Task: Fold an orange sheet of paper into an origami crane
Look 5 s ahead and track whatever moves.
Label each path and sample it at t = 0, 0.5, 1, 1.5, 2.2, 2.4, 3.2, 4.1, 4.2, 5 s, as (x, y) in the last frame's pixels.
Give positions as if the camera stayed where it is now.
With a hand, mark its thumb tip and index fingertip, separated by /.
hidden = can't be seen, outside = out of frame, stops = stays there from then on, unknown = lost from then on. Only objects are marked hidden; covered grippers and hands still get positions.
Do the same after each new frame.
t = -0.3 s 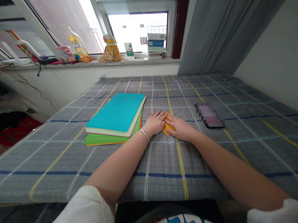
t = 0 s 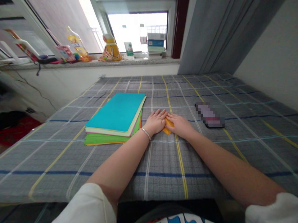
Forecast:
left hand: (165, 120)/(167, 113) (172, 125)/(168, 112) (167, 123)/(166, 114) (164, 131)/(159, 118) (165, 126)/(164, 116) (166, 127)/(164, 117) (165, 131)/(165, 123) (156, 121)/(153, 124) (155, 121)/(153, 124) (161, 124)/(162, 123)
right hand: (165, 125)/(164, 116) (164, 134)/(167, 114) (175, 121)/(174, 113) (182, 119)/(178, 112) (170, 122)/(165, 114) (168, 118)/(165, 112) (175, 129)/(172, 121) (174, 127)/(175, 125) (174, 125)/(174, 125) (172, 125)/(170, 124)

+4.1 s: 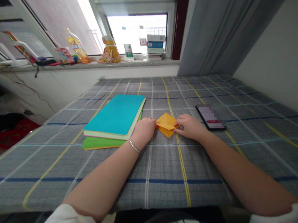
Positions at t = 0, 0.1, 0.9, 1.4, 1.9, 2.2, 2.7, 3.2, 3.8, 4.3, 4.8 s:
folded orange paper: (167, 125) (166, 125) (170, 127) (169, 130) (168, 129) (169, 129) (169, 129) (168, 131) (169, 132) stops
left hand: (156, 124)/(154, 127) (156, 124)/(154, 126) (162, 127)/(162, 126) (162, 130)/(164, 127) (162, 130)/(160, 131) (160, 126)/(158, 130) (160, 123)/(158, 127) (159, 124)/(157, 128) (160, 123)/(158, 126) (160, 123)/(157, 125) (168, 125)/(170, 120)
right hand: (175, 130)/(176, 128) (175, 128)/(175, 127) (173, 127)/(170, 127) (171, 130)/(168, 130) (172, 129)/(172, 130) (176, 125)/(176, 127) (175, 122)/(177, 126) (174, 125)/(175, 126) (173, 124)/(176, 127) stops

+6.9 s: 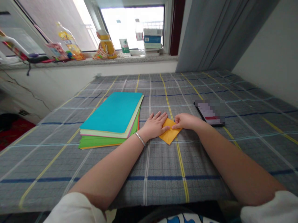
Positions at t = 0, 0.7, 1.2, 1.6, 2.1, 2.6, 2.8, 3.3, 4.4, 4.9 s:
folded orange paper: (169, 130) (169, 131) (168, 129) (167, 129) (166, 129) (168, 127) (169, 124) stops
left hand: (170, 127)/(168, 115) (169, 126)/(169, 115) (168, 126)/(164, 112) (156, 129)/(157, 115) (148, 127)/(155, 119) (157, 123)/(157, 123) (158, 121)/(158, 121) (155, 123)/(152, 125) (165, 125)/(160, 111) (166, 125)/(166, 116)
right hand: (173, 129)/(178, 126) (184, 129)/(187, 128) (170, 126)/(176, 125) (172, 128)/(176, 125) (173, 128)/(176, 125) (173, 125)/(177, 122) (174, 121)/(177, 118) (174, 122)/(175, 117) (174, 120)/(174, 114) (170, 124)/(168, 113)

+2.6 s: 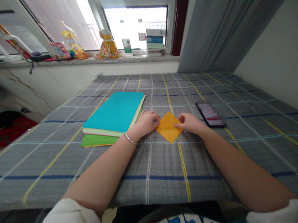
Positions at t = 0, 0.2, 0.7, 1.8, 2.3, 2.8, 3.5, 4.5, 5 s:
left hand: (159, 123)/(159, 122) (160, 120)/(159, 120) (157, 123)/(153, 124) (167, 124)/(162, 111) (167, 125)/(168, 116) (168, 125)/(167, 118) stops
right hand: (175, 125)/(178, 123) (175, 121)/(178, 118) (176, 123)/(176, 117) (176, 120)/(176, 115) (172, 124)/(170, 113) (171, 126)/(171, 114) (173, 126)/(171, 117) (181, 124)/(176, 115) (173, 121)/(172, 120)

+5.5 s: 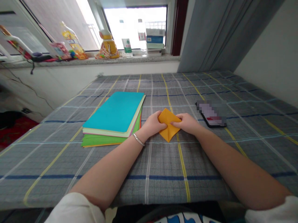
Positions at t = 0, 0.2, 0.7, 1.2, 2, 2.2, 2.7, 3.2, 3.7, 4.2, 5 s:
folded orange paper: (168, 125) (169, 125) (170, 123) (172, 120) (173, 118) (172, 117) (171, 112) (169, 110) (174, 115) (174, 113) (170, 118)
left hand: (165, 125)/(166, 118) (163, 126)/(165, 120) (161, 125)/(164, 124) (158, 124)/(164, 121) (159, 115)/(161, 113) (157, 115)/(159, 111) (163, 117)/(165, 111) (169, 124)/(172, 119) (163, 118)/(168, 118) (161, 115)/(162, 115) (156, 114)/(157, 111)
right hand: (171, 124)/(170, 124) (172, 124)/(170, 124) (174, 122)/(172, 122) (176, 119)/(174, 119) (177, 117)/(176, 116) (179, 116)/(176, 115) (180, 115)/(180, 106) (170, 123)/(167, 118) (176, 118)/(178, 107) (182, 114)/(180, 109) (180, 114)/(179, 115)

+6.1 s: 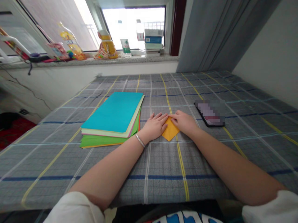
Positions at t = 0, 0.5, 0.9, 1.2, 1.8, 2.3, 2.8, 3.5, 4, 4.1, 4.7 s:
folded orange paper: (169, 127) (169, 127) (170, 127) (169, 127) (169, 128) (168, 127) (168, 126) (168, 123) (168, 121) (169, 120) (167, 122)
left hand: (167, 124)/(170, 117) (166, 126)/(168, 118) (167, 123)/(168, 116) (166, 121)/(168, 115) (161, 127)/(164, 120) (160, 134)/(164, 126) (163, 134)/(165, 130) (163, 129)/(163, 128) (161, 124)/(160, 125) (161, 124)/(161, 124) (162, 129)/(159, 129)
right hand: (172, 119)/(169, 117) (174, 121)/(171, 122) (173, 120)/(170, 119) (173, 121)/(170, 119) (173, 121)/(170, 120) (179, 124)/(172, 123) (175, 140)/(170, 128) (176, 129)/(174, 130) (174, 125)/(174, 123) (174, 124)/(173, 124) (172, 128)/(172, 131)

